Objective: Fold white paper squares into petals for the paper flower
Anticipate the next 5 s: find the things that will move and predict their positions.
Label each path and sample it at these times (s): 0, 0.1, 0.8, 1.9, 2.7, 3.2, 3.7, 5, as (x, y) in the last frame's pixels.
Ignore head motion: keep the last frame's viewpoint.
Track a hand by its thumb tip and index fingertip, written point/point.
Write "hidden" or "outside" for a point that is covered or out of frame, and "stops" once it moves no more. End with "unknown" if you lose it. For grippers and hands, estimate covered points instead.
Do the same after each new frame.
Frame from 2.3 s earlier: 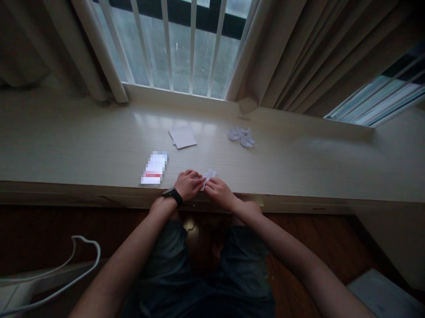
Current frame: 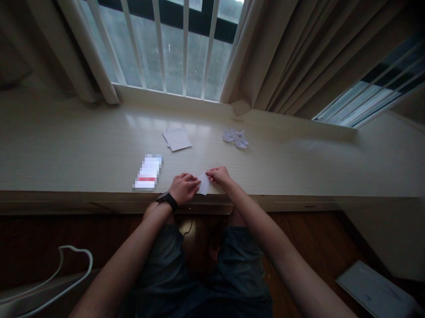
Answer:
folded white paper: (203, 184) (202, 185) (202, 176) (200, 175) (206, 166) (204, 173) stops
left hand: (198, 188)/(202, 183) (198, 188)/(202, 183) (198, 185)/(201, 177) (193, 180)/(191, 181) unknown
right hand: (207, 174)/(208, 177) (204, 180)/(205, 184) (213, 180)/(213, 181) (203, 182)/(209, 176) (213, 170)/(211, 169) (215, 178)/(209, 176) (215, 179)/(209, 177) (209, 173)/(207, 171)

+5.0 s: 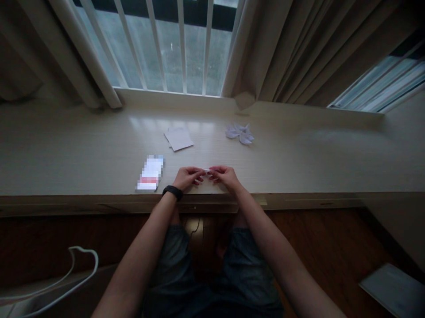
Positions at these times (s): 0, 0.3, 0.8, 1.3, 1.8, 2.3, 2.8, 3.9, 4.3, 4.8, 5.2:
folded white paper: (207, 171) (208, 171) (207, 171) (208, 171) (207, 169) (205, 175) (206, 176) stops
right hand: (210, 171)/(209, 169) (212, 171)/(211, 172) (212, 170)/(213, 173) (214, 170)/(214, 173) (214, 169)/(217, 172) (209, 169)/(213, 167) (209, 169)/(208, 172) (210, 168)/(209, 174) (207, 173)/(207, 178) (206, 177)/(207, 180) (204, 179)/(207, 185)

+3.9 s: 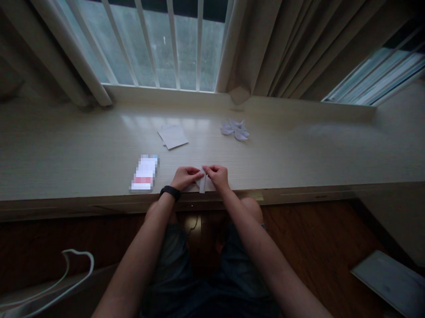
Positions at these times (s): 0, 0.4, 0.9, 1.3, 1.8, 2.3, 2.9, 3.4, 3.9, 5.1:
left hand: (205, 174)/(201, 174) (203, 173)/(199, 174) (201, 172)/(199, 172) (200, 172)/(198, 171) (199, 170)/(197, 170) (202, 173)/(198, 176) (200, 171)/(195, 177) (199, 170)/(194, 176) (198, 168)/(192, 175) (196, 169)/(195, 170)
right hand: (204, 166)/(204, 172) (201, 171)/(202, 177) (200, 175)/(202, 178) (198, 177)/(202, 183) (198, 178)/(201, 182) (199, 180)/(204, 184) (199, 185)/(205, 190) (203, 186)/(206, 189) (205, 188)/(206, 189) (199, 177)/(199, 178)

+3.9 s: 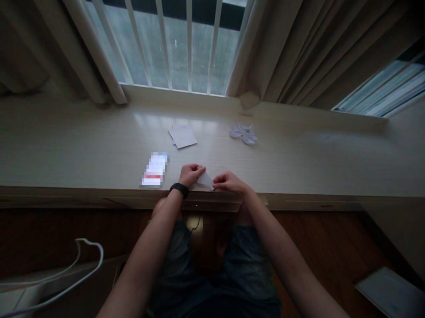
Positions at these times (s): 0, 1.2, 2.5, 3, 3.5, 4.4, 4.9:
folded white paper: (205, 180) (205, 179) (210, 180) (215, 179) (215, 173) (209, 165) (212, 170)
left hand: (208, 168)/(201, 174) (206, 169)/(204, 169) (211, 177)/(209, 177) (209, 179)/(207, 181) (208, 169)/(206, 167) (204, 163)/(201, 164) (212, 175)/(209, 172)
right hand: (214, 188)/(213, 189) (209, 176)/(208, 178) (215, 173)/(218, 174) (219, 172)/(221, 173) (223, 168)/(223, 169) (225, 167)/(226, 168) (212, 165)/(211, 172)

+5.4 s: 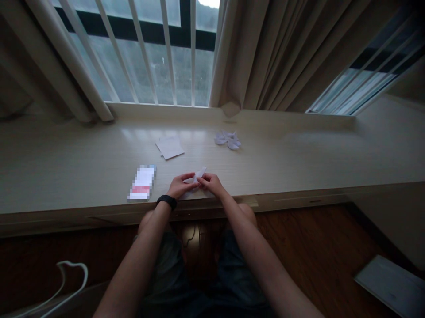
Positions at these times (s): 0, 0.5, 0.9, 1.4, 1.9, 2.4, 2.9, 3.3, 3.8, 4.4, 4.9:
left hand: (199, 184)/(195, 175) (199, 186)/(195, 176) (199, 185)/(195, 176) (198, 184)/(196, 177) (197, 182)/(193, 175) (193, 181)/(194, 174) (194, 181)/(194, 175) (190, 182)/(192, 174) (191, 179)/(191, 174) stops
right hand: (197, 178)/(199, 183) (197, 180)/(199, 185) (196, 179)/(197, 182) (197, 179)/(195, 179) (198, 179)/(196, 180) (197, 177)/(195, 177) (194, 181)/(193, 179) (196, 180)/(189, 180) (197, 179)/(195, 172) (197, 180)/(194, 178) (195, 180)/(196, 179)

